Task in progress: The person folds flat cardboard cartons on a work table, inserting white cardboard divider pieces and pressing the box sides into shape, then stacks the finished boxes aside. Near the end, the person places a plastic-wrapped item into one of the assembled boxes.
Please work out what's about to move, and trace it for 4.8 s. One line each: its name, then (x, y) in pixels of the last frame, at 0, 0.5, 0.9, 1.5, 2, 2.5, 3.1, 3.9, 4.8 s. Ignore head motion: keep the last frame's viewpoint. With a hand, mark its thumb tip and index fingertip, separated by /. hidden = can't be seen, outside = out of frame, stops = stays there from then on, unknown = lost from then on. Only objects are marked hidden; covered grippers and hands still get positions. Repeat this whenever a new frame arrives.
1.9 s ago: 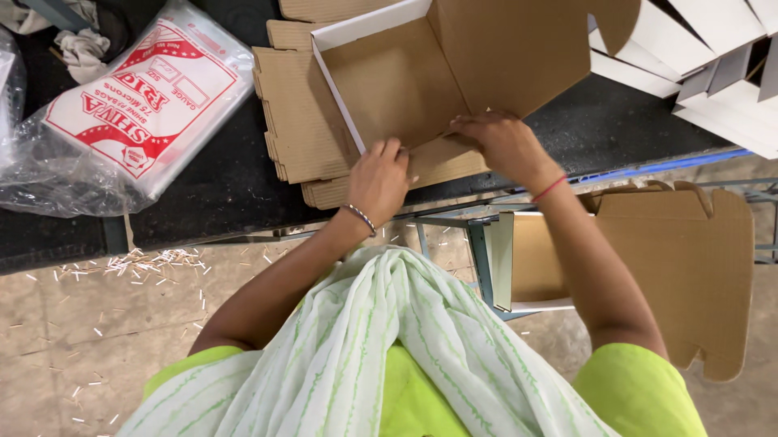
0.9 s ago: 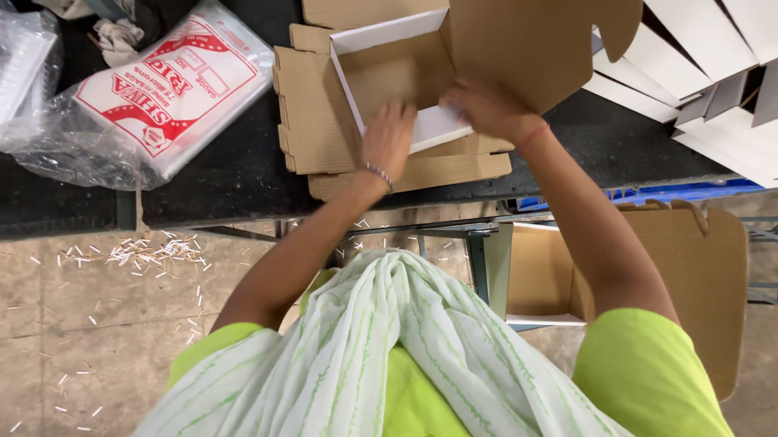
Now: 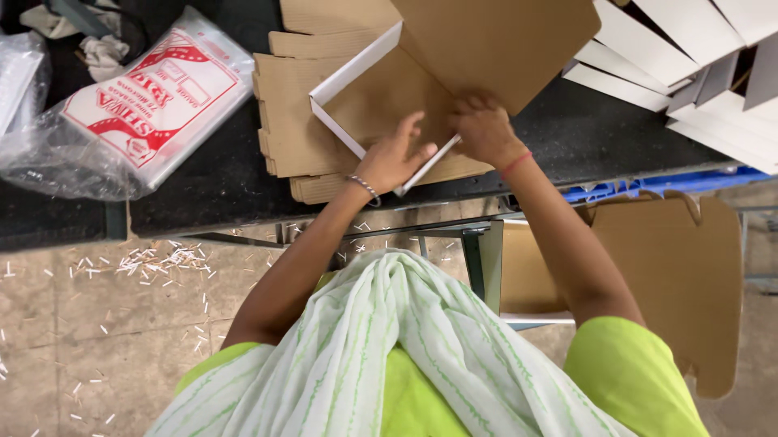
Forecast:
brown and white cardboard carton: (432, 85) (453, 112) (604, 270) (607, 256) stops
brown and white cardboard carton: (298, 127) (298, 127) (298, 127) (298, 127) (373, 97) (373, 88) (403, 75) (396, 73) (396, 75)
left hand: (428, 143)/(414, 112) (378, 108)/(373, 86) (329, 123)/(332, 118) (277, 156)/(233, 129) (274, 156)/(251, 135) (266, 128)/(259, 116) (390, 167)/(374, 122) (338, 22)/(335, 36) (373, 50)/(360, 50)
right hand: (457, 142)/(452, 124) (383, 197)/(382, 190) (473, 273)/(482, 263) (500, 198)/(523, 185) (483, 131)/(505, 122) (503, 133)/(504, 122) (412, 137)/(438, 106) (460, 50)/(458, 51) (428, 54)/(435, 51)

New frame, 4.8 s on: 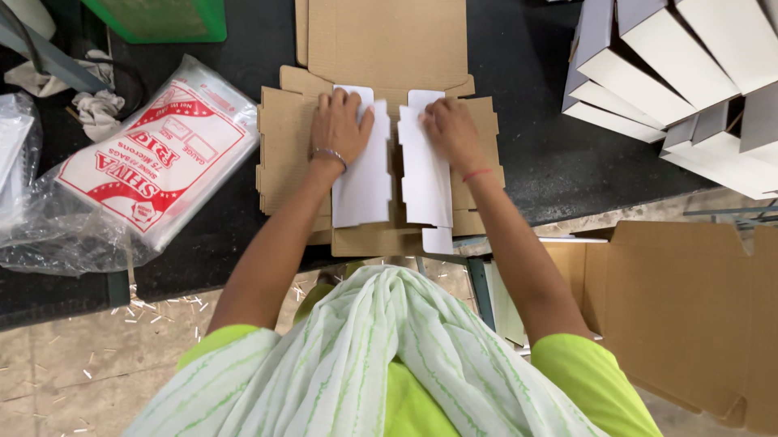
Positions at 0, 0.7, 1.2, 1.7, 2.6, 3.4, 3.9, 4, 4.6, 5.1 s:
brown and white cardboard carton: (391, 127) (389, 156) (392, 152) (390, 139) (383, 170) (380, 152) (392, 139) (390, 131) (399, 121) (392, 125)
left hand: (369, 106)/(357, 104) (280, 184)/(284, 172) (357, 246)/(357, 214) (336, 221)/(337, 203) (304, 121)/(323, 126) (308, 101)/(331, 111) (318, 106)/(323, 104) (326, 106)/(320, 91) (354, 112)/(322, 93) (345, 125)/(317, 100)
right hand: (421, 108)/(426, 104) (510, 191)/(486, 197) (424, 264)/(423, 248) (404, 231)/(396, 224) (414, 281)/(407, 270) (459, 125)/(447, 133) (420, 239)/(411, 228) (428, 225)/(417, 217) (385, 218)/(384, 203) (367, 201)/(372, 180)

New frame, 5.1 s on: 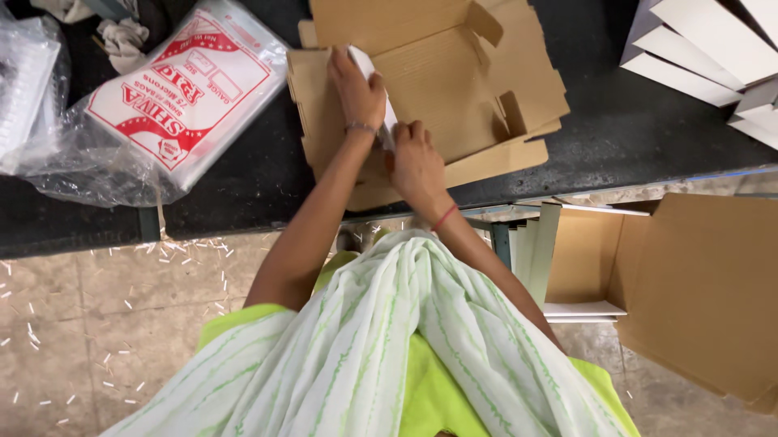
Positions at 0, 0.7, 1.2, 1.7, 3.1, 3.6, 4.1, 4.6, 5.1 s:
brown and white cardboard carton: (425, 73) (458, 67) (431, 65) (447, 66) (500, 53) (503, 54) (500, 61) (501, 73) (573, 159)
left hand: (375, 72)/(346, 40) (436, 141)/(421, 118) (361, 48)/outside (412, 163)/(417, 162) (437, 129)/(430, 122) (441, 121)/(436, 102) (448, 129)/(436, 128) (444, 147)/(442, 137) (325, 149)/(285, 117)
right hand: (393, 157)/(399, 135) (450, 144)/(458, 140) (471, 158)/(458, 130) (504, 179)/(490, 166) (520, 120)/(506, 108) (488, 134)/(479, 98) (460, 134)/(477, 115) (453, 157)/(472, 133) (492, 228)/(477, 209)

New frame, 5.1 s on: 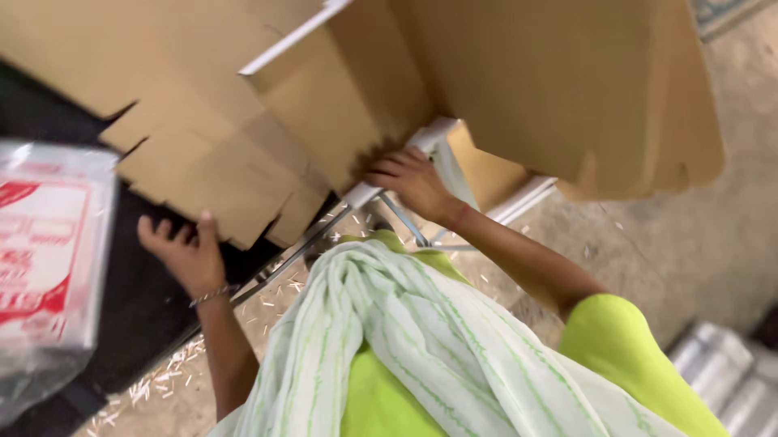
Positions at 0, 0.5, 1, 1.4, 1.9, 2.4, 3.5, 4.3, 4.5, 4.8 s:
brown and white cardboard carton: (419, 85) (535, 110) (525, 113) stops
brown and white cardboard carton: (201, 121) (223, 114) (240, 118) (247, 111) (244, 107) (242, 108) (236, 84) (246, 86) (247, 79) (240, 82)
left hand: (207, 214)/(147, 211) (126, 206)/(100, 191) (153, 213)/(125, 206) (183, 225)/(146, 222) (185, 229)/(144, 227) (168, 222)/(130, 219) (303, 167)/(254, 147) (161, 99)/(162, 107) (194, 103)/(144, 88) (200, 117)/(142, 83)
right hand: (397, 184)/(373, 178) (516, 193)/(495, 182) (403, 134)/(407, 112) (359, 94)/(371, 56) (329, 142)/(332, 116) (380, 66)/(385, 50) (283, 148)/(282, 121) (296, 33)/(291, 33) (286, 53)/(301, 35) (280, 67)/(298, 11)

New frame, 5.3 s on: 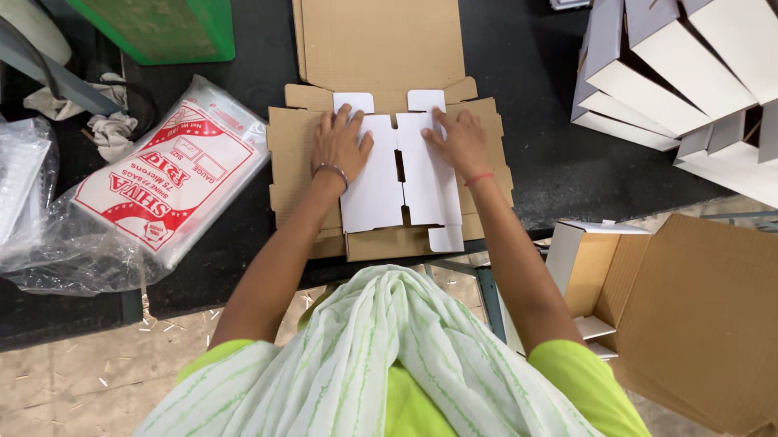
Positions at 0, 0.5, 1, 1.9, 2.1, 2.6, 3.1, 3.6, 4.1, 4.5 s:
brown and white cardboard carton: (396, 140) (390, 147) (391, 160) (391, 144) (384, 136) (394, 137) (390, 144) (396, 139) (402, 134) (415, 132)
left hand: (371, 133)/(361, 111) (325, 68)/(335, 95) (286, 236)/(295, 233) (339, 237)/(336, 213) (272, 126)/(293, 116) (306, 63)/(343, 86) (341, 109)/(332, 102) (369, 124)/(320, 87) (359, 139)/(315, 110) (413, 196)/(402, 163)
right hand: (423, 130)/(435, 108) (464, 76)/(435, 106) (519, 228)/(495, 231) (411, 232)/(400, 224) (408, 223)/(400, 218) (402, 228)/(400, 219) (404, 228)/(381, 212) (388, 233)/(394, 225) (378, 212)/(383, 187) (419, 202)/(425, 190)

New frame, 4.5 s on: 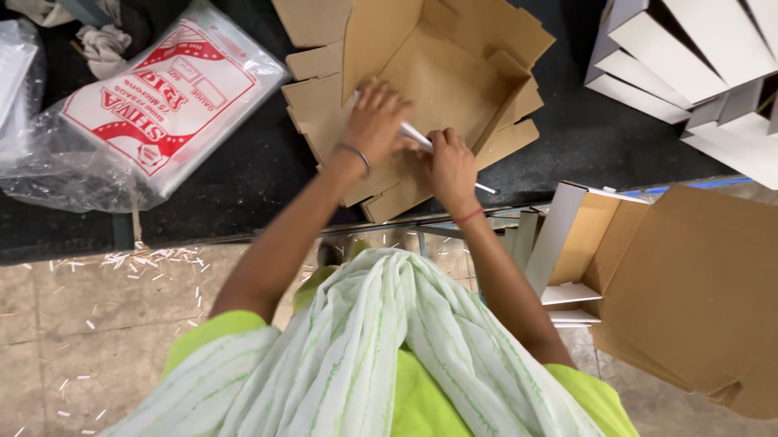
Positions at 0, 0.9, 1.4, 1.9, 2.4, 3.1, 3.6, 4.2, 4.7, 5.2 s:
brown and white cardboard carton: (425, 73) (399, 88) (444, 71) (449, 70) (442, 59) (442, 65) (405, 85) (641, 221) (630, 254) (643, 261)
flat brown cardboard carton blank: (319, 115) (319, 115) (319, 115) (319, 115) (319, 115) (319, 115) (319, 115) (319, 115) (319, 115) (399, 105)
left hand: (417, 144)/(409, 108) (350, 98)/(343, 60) (371, 138)/(371, 125) (404, 158)/(400, 150) (404, 125)/(402, 108) (426, 145)/(408, 137) (399, 108)/(389, 80) (348, 111)/(343, 99) (319, 130)/(293, 97) (298, 171)/(269, 145)
right hand: (423, 152)/(429, 140) (483, 150)/(460, 116) (472, 154)/(466, 124) (477, 139)/(459, 130) (457, 115)/(440, 92) (422, 146)/(436, 125) (402, 179)/(393, 159) (525, 251)/(536, 238) (538, 232)/(561, 213) (494, 116)/(520, 109)

